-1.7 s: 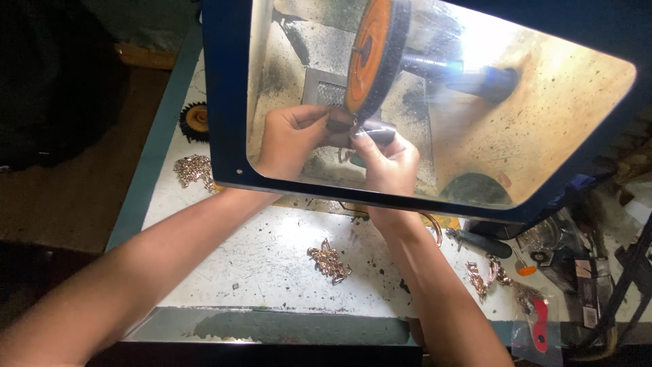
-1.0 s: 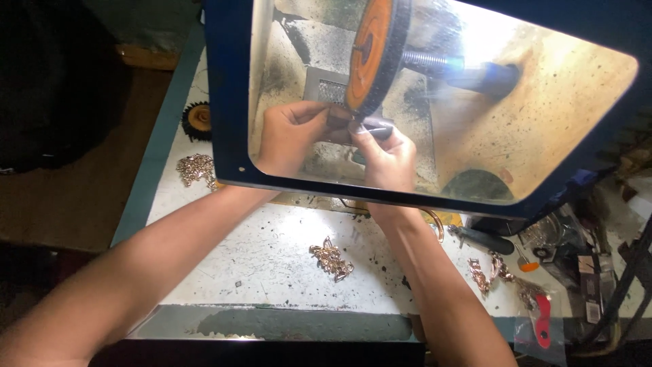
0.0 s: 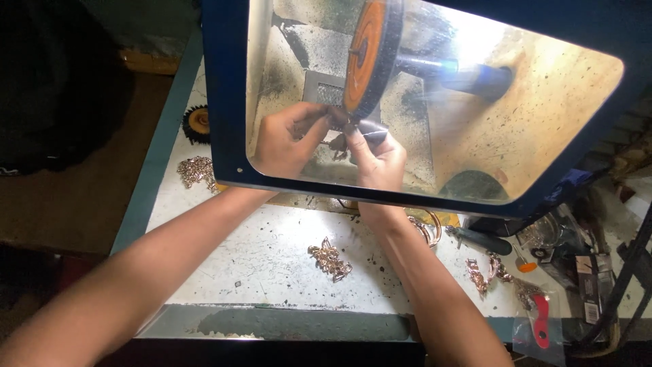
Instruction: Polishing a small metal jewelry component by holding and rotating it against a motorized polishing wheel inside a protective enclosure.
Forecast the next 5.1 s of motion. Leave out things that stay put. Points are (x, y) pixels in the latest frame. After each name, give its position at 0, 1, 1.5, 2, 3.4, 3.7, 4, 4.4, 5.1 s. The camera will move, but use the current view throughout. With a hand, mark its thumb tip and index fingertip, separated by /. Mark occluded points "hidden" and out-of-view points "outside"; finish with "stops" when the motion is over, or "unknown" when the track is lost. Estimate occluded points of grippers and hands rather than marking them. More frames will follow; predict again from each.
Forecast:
dark metal cylinder: (359, 125) (364, 128) (363, 128) (362, 129) (369, 138) (360, 139) (359, 145) (377, 136) (371, 132)
gold link chain: (349, 123) (353, 128) (353, 128) (354, 128) (359, 131) (352, 130) (346, 131) (348, 138) (361, 125)
left hand: (337, 116)/(343, 107) (343, 118)/(347, 110) (344, 119)/(347, 110) (336, 116)/(339, 109) (339, 127)/(332, 117) (348, 139)/(341, 133) (341, 138)/(339, 131) (344, 142)/(349, 135) (336, 120)/(335, 105)
right hand: (347, 124)/(345, 121) (342, 126)/(345, 130) (352, 132)/(353, 133) (353, 127)/(348, 129) (347, 143)/(344, 130) (344, 146)/(341, 130) (330, 154)/(336, 142) (349, 149)/(359, 118) (362, 132)/(357, 130)

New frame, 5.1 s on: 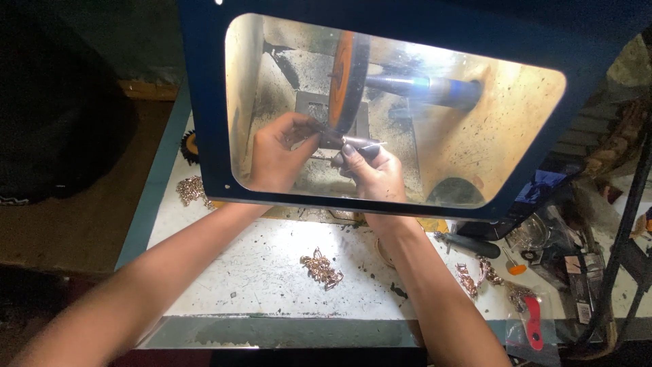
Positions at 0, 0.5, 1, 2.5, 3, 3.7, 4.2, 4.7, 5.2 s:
dark metal cylinder: (351, 146) (345, 142) (341, 140) (345, 141) (345, 139) (341, 155) (342, 141) stops
left hand: (320, 137)/(318, 123) (317, 135)/(317, 120) (309, 132)/(311, 118) (320, 141)/(326, 126) (320, 136)/(321, 123) (311, 132)/(307, 120) (330, 154)/(332, 135) stops
right hand: (341, 147)/(337, 144) (335, 144)/(336, 143) (328, 139)/(328, 141) (333, 142)/(334, 142) (333, 140)/(331, 139) (330, 165)/(323, 156) (333, 142)/(333, 142) stops

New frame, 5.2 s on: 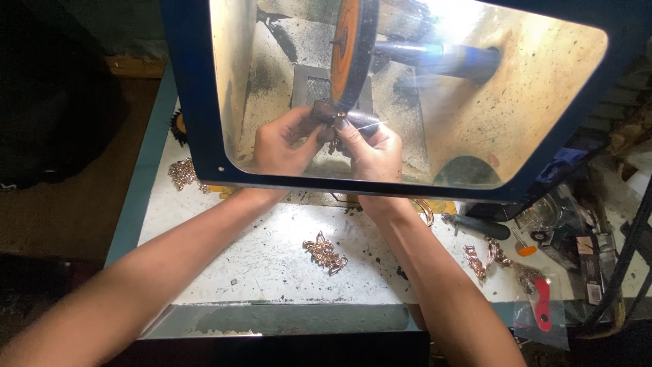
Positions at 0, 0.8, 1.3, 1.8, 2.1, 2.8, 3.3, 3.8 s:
right hand: (336, 118)/(334, 116) (334, 117)/(335, 117) (338, 114)/(333, 116) (335, 119)/(333, 117) (329, 121)/(331, 115) (331, 123)/(333, 117) (338, 122)/(339, 117) (332, 122)/(330, 128)

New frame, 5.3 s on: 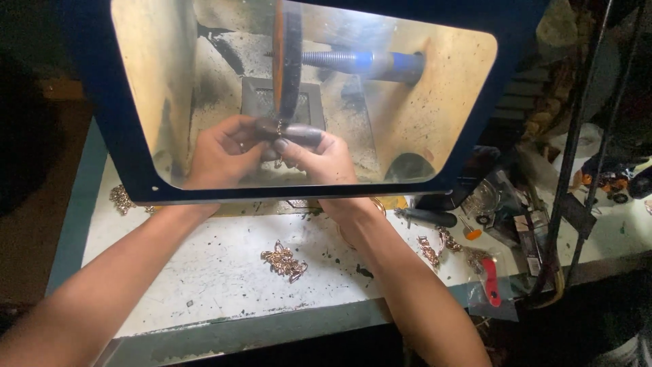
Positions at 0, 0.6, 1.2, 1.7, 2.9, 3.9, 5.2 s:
left hand: (274, 145)/(276, 121) (284, 135)/(278, 118) (266, 129)/(262, 117) (264, 140)/(265, 120) (247, 134)/(259, 124) (262, 145)/(257, 132) (264, 131)/(261, 120)
right hand: (259, 142)/(263, 135) (279, 127)/(282, 126) (273, 152)/(268, 139) (254, 165)/(260, 142) (277, 146)/(275, 144) (278, 134)/(283, 139) (282, 125)/(288, 130)

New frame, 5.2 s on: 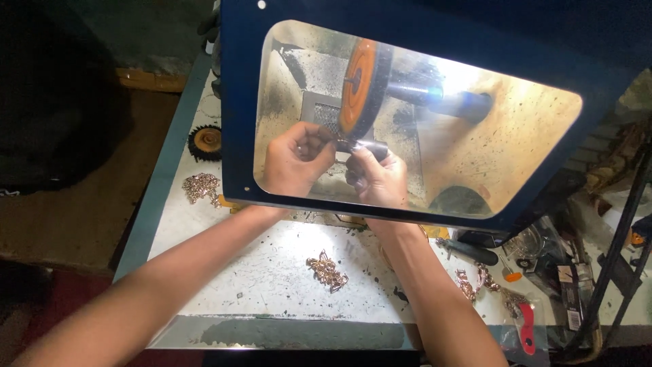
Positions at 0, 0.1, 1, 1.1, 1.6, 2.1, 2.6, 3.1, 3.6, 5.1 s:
gold link chain: (344, 141) (342, 136) (338, 144) (339, 145) (340, 139) (336, 138) (342, 132) (337, 138) (344, 138) (340, 128)
left hand: (333, 147)/(332, 137) (333, 145)/(329, 135) (330, 147)/(328, 136) (332, 150)/(329, 140) (338, 138)/(332, 138) (341, 139)/(340, 133) (336, 135)/(336, 131) (328, 136)/(327, 134) (334, 134)/(335, 132) (328, 125)/(332, 121)
right hand: (351, 144)/(354, 149) (346, 143)/(351, 149) (339, 145)/(342, 154) (342, 147)/(343, 154) (350, 145)/(348, 152) (354, 146)/(356, 152) (349, 141)/(350, 153) (345, 154)/(344, 159) (358, 150)/(356, 156) (352, 140)/(355, 147)

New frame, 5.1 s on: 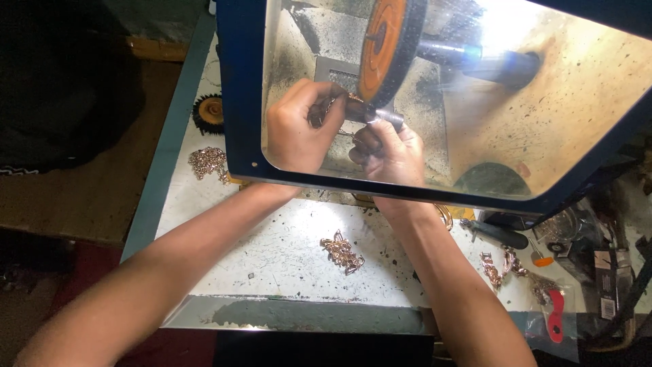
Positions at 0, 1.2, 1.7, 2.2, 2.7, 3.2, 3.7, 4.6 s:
gold link chain: (354, 99) (366, 119) (364, 120) (366, 123) (365, 123) (365, 121) (360, 118) (348, 121)
left hand: (340, 96)/(343, 91) (355, 130)/(356, 107) (353, 127)/(357, 107) (353, 126)/(353, 106) (351, 125)/(352, 105) (355, 125)/(355, 103) (357, 132)/(353, 106) (337, 122)/(343, 114)
right hand: (366, 113)/(371, 121) (365, 121)/(365, 127) (362, 124)/(361, 124) (366, 126)/(362, 124) (361, 126)/(359, 122) (363, 122)/(358, 119) (355, 122)/(351, 123) (366, 128)/(365, 130)

